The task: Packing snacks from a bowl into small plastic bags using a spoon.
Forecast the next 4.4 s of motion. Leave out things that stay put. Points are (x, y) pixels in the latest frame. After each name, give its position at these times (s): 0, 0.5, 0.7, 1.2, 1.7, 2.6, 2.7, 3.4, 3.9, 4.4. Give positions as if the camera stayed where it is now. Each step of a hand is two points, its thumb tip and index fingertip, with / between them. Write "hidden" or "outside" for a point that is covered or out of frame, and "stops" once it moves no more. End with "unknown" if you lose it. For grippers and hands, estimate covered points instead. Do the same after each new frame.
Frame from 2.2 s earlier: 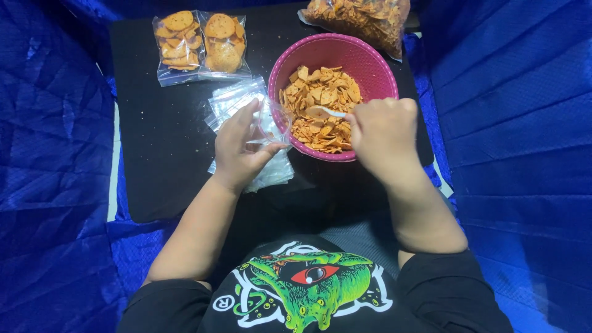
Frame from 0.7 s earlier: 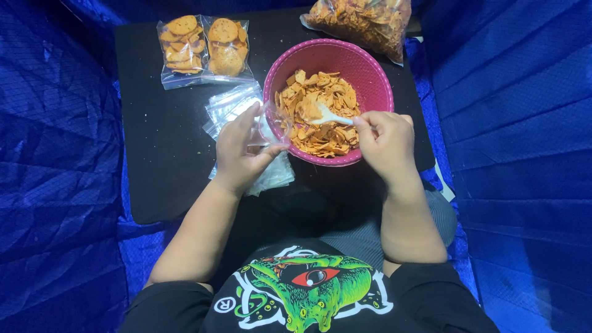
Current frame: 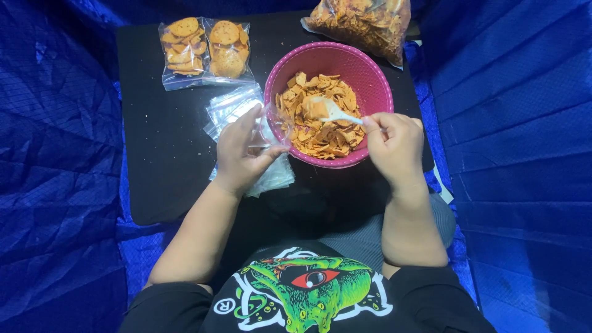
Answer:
white plastic spoon: (342, 116) (337, 118) (319, 124) (318, 120) (332, 117) (335, 124) (339, 121) (320, 121) (321, 126) (332, 124)
right hand: (364, 118)/(366, 128) (357, 120)/(359, 127) (337, 123)/(343, 133) (338, 118)/(343, 130) (340, 119)/(349, 123) (350, 126)/(349, 131) (356, 123)/(355, 131) (337, 131)/(343, 132) (329, 126)/(336, 134) (348, 124)/(347, 129)

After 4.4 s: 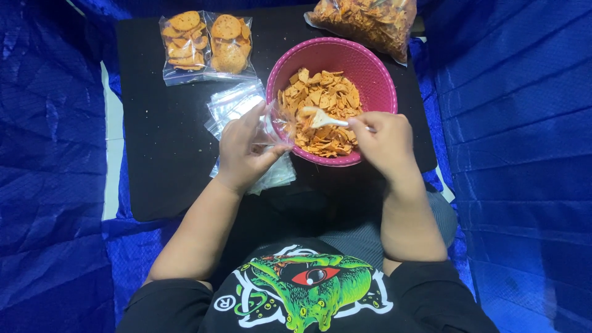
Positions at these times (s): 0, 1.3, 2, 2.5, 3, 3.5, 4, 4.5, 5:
white plastic spoon: (335, 122) (316, 125) (323, 117) (325, 125) (337, 129) (331, 121) (315, 123) (328, 121) (319, 131)
right hand: (350, 123)/(350, 128) (334, 128)/(338, 137) (340, 127)/(346, 131) (331, 124)/(339, 130) (350, 128)/(352, 139) (351, 127)/(351, 134) (332, 133)/(338, 137) (336, 126)/(344, 129) (329, 128)/(335, 134)

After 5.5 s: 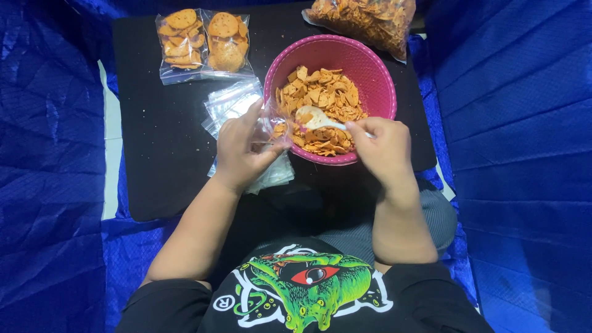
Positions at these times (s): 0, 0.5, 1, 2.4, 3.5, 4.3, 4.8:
white plastic spoon: (333, 124) (324, 120) (318, 120) (351, 120) (332, 123) (327, 119) (320, 131)
small clear zip bag: (271, 127) (270, 128) (271, 128) (236, 128) (271, 125) stops
left hand: (296, 148)/(265, 98) (295, 148)/(264, 98) (295, 148)/(262, 98) (254, 127)/(202, 94) (295, 145)/(267, 98) stops
right hand: (349, 126)/(347, 134) (344, 124)/(343, 131) (338, 126)/(340, 135) (364, 126)/(370, 132) (347, 134)/(355, 134) (335, 123)/(344, 127) (332, 132)/(336, 140)

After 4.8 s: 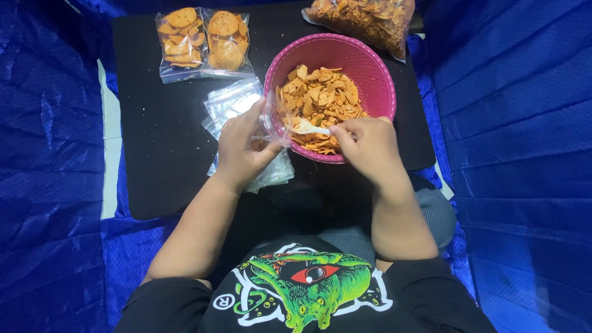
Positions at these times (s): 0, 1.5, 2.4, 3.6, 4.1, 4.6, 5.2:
white plastic spoon: (319, 130) (318, 126) (336, 130) (330, 119) (360, 127) (358, 130) (344, 144)
small clear zip bag: (271, 126) (271, 125) (271, 126) (271, 126) (250, 133) (245, 133) (235, 137)
left hand: (295, 143)/(268, 96) (298, 142)/(269, 94) (298, 143)/(270, 95) (298, 143)/(270, 95) (266, 143)/(235, 86) (252, 134)/(229, 91) (191, 113)/(220, 89)
right hand: (332, 131)/(336, 139) (327, 130)/(337, 138) (354, 129)/(352, 139) (352, 127)/(358, 133) (376, 131)/(379, 138) (373, 132)/(376, 140) (347, 149)/(357, 147)

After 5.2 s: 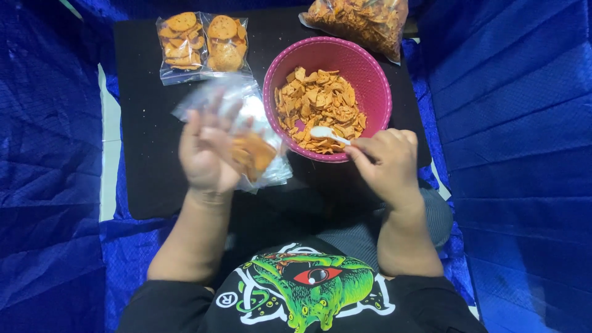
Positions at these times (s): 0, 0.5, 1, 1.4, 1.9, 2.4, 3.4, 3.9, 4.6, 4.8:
white plastic spoon: (340, 140) (350, 149) stops
small clear zip bag: (235, 137) (320, 162) (319, 124) (325, 131) (315, 128) (312, 129) (320, 115) (301, 127) (303, 142) (304, 140)
left hand: (191, 113)/(220, 90) (269, 117)/(300, 95) (321, 168)/(309, 119) (313, 170)/(301, 135) (297, 168)/(293, 135) (295, 167)/(289, 135) (297, 162)/(284, 120) (289, 157)/(275, 128) (283, 147)/(287, 130) (294, 171)/(285, 142)
right hand: (345, 149)/(354, 147) (312, 189)/(334, 130) (339, 152)/(344, 147) (331, 162)/(342, 127) (358, 143)/(373, 152) (356, 144)/(385, 108) (322, 144)/(322, 142) (338, 153)/(375, 106) (340, 143)/(344, 147) (347, 133)/(348, 142)

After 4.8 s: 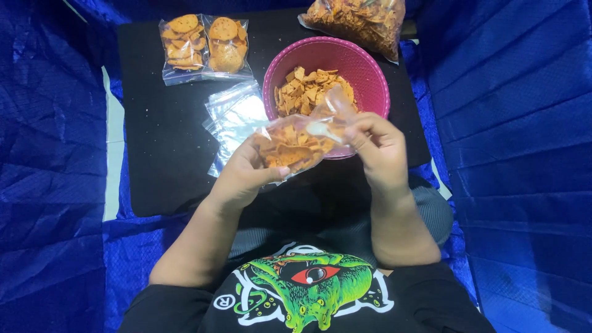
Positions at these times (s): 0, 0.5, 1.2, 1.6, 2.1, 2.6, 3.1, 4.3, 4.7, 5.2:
white plastic spoon: (338, 139) (338, 139) (338, 139) (338, 139) (338, 139) (338, 139) (338, 139) (319, 121) (319, 126) (345, 111)
small clear zip bag: (303, 137) (294, 133) (273, 128) (272, 124) (259, 124) (269, 119) (273, 122) stops
left hand: (293, 167)/(284, 139) (267, 155)/(274, 129) (259, 154)/(252, 136) (255, 146)/(209, 98) (273, 142)/(243, 73) (292, 144)/(267, 91) stops
right hand: (345, 130)/(346, 139) (324, 117)/(326, 137) (304, 118)/(309, 134) (283, 126)/(285, 135) (253, 121)/(252, 131) (273, 140)/(278, 123) (347, 158)/(355, 141) (323, 132)/(322, 130) (332, 133)/(329, 127) (373, 122)/(374, 114)

